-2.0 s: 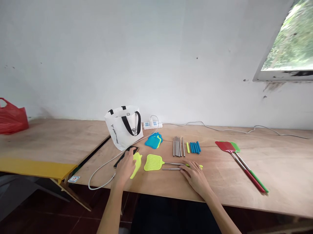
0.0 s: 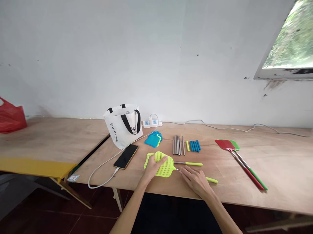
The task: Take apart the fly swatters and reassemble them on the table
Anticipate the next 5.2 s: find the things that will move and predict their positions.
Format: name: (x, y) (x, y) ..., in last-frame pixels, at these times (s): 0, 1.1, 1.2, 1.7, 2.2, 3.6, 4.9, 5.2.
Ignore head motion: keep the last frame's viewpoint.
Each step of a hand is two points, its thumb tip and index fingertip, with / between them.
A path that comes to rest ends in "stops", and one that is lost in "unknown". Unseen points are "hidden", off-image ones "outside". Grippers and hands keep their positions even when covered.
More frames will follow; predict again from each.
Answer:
yellow-green telescopic fly swatter: (180, 170) (170, 169) (171, 168) (173, 165) stops
left hand: (168, 157)/(165, 161) (154, 163)/(155, 158) (155, 162)/(156, 157) (146, 155)/(152, 151) stops
right hand: (183, 172)/(178, 170) (188, 169)/(186, 166) (190, 167)/(186, 164) (201, 162)/(197, 159) (205, 163)/(201, 159) stops

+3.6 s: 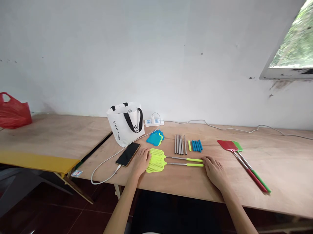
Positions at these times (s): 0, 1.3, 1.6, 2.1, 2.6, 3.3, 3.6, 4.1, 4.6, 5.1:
yellow-green telescopic fly swatter: (175, 158) (175, 158) (175, 158) (175, 158) (175, 158) (175, 158) (179, 152) (177, 139) (169, 157) (163, 154)
left hand: (150, 154)/(151, 151) (150, 154)/(151, 151) (150, 154)/(151, 151) (150, 154)/(151, 151) (150, 154)/(151, 150) (151, 152)/(153, 150) (153, 151)/(153, 142) (150, 143)/(146, 140) (167, 151)/(173, 154) (145, 145)/(149, 154)
right hand: (207, 163)/(201, 159) (206, 163)/(201, 159) (206, 163)/(201, 159) (206, 163)/(201, 159) (206, 163)/(201, 159) (204, 159)/(203, 162) (208, 157)/(208, 158) (209, 155)/(210, 157) (187, 168)/(185, 167) (197, 166)/(197, 171)

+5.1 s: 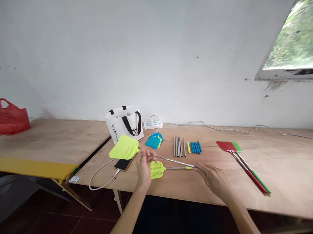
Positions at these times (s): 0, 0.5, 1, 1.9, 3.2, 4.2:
yellow-green telescopic fly swatter: (161, 157) (163, 158) (179, 169) (161, 156) (176, 167) (166, 154)
left hand: (144, 148)/(148, 157) (133, 146)/(143, 150) (177, 163)/(186, 166) (114, 143)/(120, 151) (174, 161)/(183, 165) (137, 146)/(140, 153)
right hand: (196, 168)/(197, 174) (212, 168)/(213, 176) (185, 172)/(182, 175) (226, 168)/(222, 168) (182, 172)/(178, 172) (206, 162)/(204, 162)

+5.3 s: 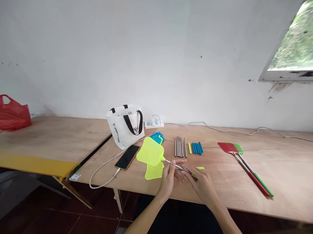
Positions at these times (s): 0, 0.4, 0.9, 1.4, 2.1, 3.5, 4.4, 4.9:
yellow-green telescopic fly swatter: (175, 168) (175, 168) (175, 168) (181, 176) (179, 165) (157, 159) (175, 167) (175, 171)
yellow-green telescopic fly swatter: (175, 165) (183, 162) (175, 161) stops
left hand: (175, 160)/(184, 161) (182, 178)/(180, 182) (181, 188)/(179, 187) (195, 213)/(195, 210) (173, 159)/(178, 162) (114, 147)/(126, 151) (168, 160)/(178, 160) (173, 165)/(184, 171)
right hand: (185, 173)/(180, 169) (192, 165)/(190, 168) (182, 167)/(179, 168) (189, 174)/(187, 177) (187, 171)/(181, 167) (216, 170)/(212, 171) (183, 173)/(178, 173) (180, 175)/(177, 178)

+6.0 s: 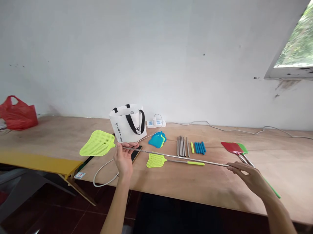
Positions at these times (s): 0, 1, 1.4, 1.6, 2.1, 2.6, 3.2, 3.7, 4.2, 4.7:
yellow-green telescopic fly swatter: (164, 155) (179, 170) (178, 169) (180, 168) (177, 168) stops
left hand: (118, 142)/(127, 147) (178, 164)/(187, 166) (176, 163)/(185, 167) (180, 163)/(187, 167) (182, 167)/(180, 182) (181, 170)/(179, 182) stops
right hand: (229, 169)/(226, 166) (184, 173)/(180, 172) (188, 170)/(184, 171) (189, 169)/(185, 171) (188, 169)/(181, 166) (184, 173)/(186, 178) (184, 173)/(186, 179) (184, 173)/(186, 179) (185, 171)/(186, 176) (185, 170)/(182, 165)

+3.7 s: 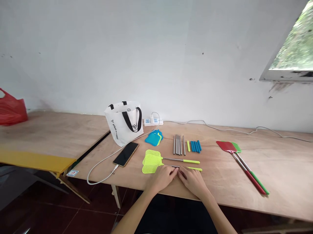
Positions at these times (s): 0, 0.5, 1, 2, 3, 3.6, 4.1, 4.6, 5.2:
yellow-green telescopic fly swatter: (173, 167) (173, 167) (173, 167) (173, 163) (174, 163) (233, 164) stops
yellow-green telescopic fly swatter: (172, 159) (172, 159) (172, 159) (175, 161) (177, 160) (238, 162) (237, 163) stops
right hand: (180, 171)/(181, 177) (181, 169)/(182, 174) (181, 168)/(178, 163) (183, 166)/(180, 166) (184, 165)/(181, 166) (235, 165)/(233, 166) (230, 164)/(229, 161) (185, 157)/(186, 152) (187, 160)/(183, 160)

